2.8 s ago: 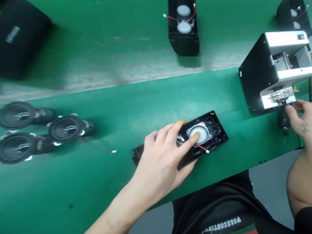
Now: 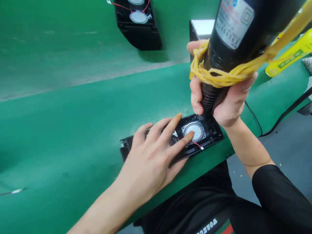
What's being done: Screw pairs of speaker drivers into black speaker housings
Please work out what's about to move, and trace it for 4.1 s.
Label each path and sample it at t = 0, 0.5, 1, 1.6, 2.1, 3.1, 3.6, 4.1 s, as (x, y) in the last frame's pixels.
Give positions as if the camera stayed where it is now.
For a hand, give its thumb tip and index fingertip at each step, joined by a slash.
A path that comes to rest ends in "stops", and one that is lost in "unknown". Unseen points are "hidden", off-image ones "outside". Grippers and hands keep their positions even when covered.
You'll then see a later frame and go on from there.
black electric screwdriver with yellow cord: (232, 45) (224, 38) (200, 59) outside outside outside (235, 75) hidden
black speaker housing with two drivers: (173, 142) (173, 142) (172, 141) (173, 141) (171, 140) (175, 141) (182, 139) (185, 135)
left hand: (182, 152)/(192, 135) (182, 150)/(192, 134) (180, 149)/(190, 132) (181, 152)/(191, 135) (178, 154)/(189, 138) (177, 154)/(188, 140) (182, 157)/(192, 138) (190, 157)/(197, 133)

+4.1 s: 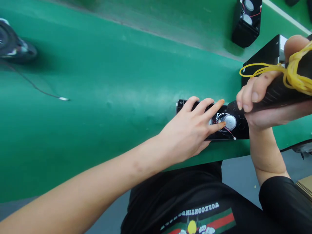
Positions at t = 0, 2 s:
black electric screwdriver with yellow cord: (280, 88) outside
left hand: (209, 141)/(226, 123) (207, 132)/(219, 121)

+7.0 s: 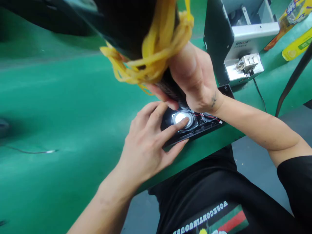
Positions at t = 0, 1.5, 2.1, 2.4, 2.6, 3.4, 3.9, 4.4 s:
black electric screwdriver with yellow cord: (136, 36) outside outside outside outside hidden hidden hidden
black speaker housing with two drivers: (193, 118) (200, 117) (201, 116) (203, 116) (205, 115) (206, 112) (204, 112) (209, 113)
left hand: (182, 135)/(186, 122) (178, 131)/(188, 121) (181, 132)/(189, 120) (183, 132)/(190, 121) (187, 132)/(191, 120) (195, 135)/(197, 117) stops

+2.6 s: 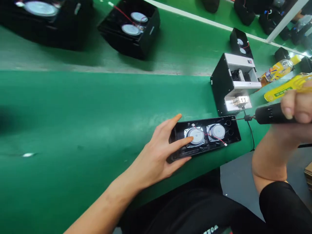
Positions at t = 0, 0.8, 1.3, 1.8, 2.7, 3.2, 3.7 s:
black electric screwdriver with yellow cord: (285, 99) (186, 103) (183, 101) (204, 88) outside outside outside
black speaker housing with two drivers: (204, 136) (205, 134) (204, 134) (208, 135) (194, 135) (193, 135) (193, 132)
left hand: (185, 150)/(192, 140) (191, 154)/(197, 137) (191, 154)/(197, 137) (191, 155)/(197, 138) (168, 150)/(178, 133) (213, 144)/(213, 139) (194, 131)/(205, 131)

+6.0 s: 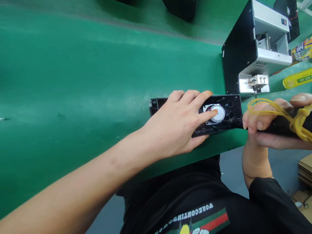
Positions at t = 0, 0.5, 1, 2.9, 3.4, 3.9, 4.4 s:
black electric screwdriver with yellow cord: (288, 125) outside outside hidden hidden hidden outside
black speaker housing with two drivers: (196, 116) (197, 116) (195, 116) (206, 115) (207, 115) (207, 120) (198, 118)
left hand: (202, 131)/(214, 114) (205, 132)/(215, 114) (202, 128)/(211, 113) (201, 136)/(214, 112) (202, 137)/(215, 113) (199, 139)/(213, 117) (180, 129)/(188, 115)

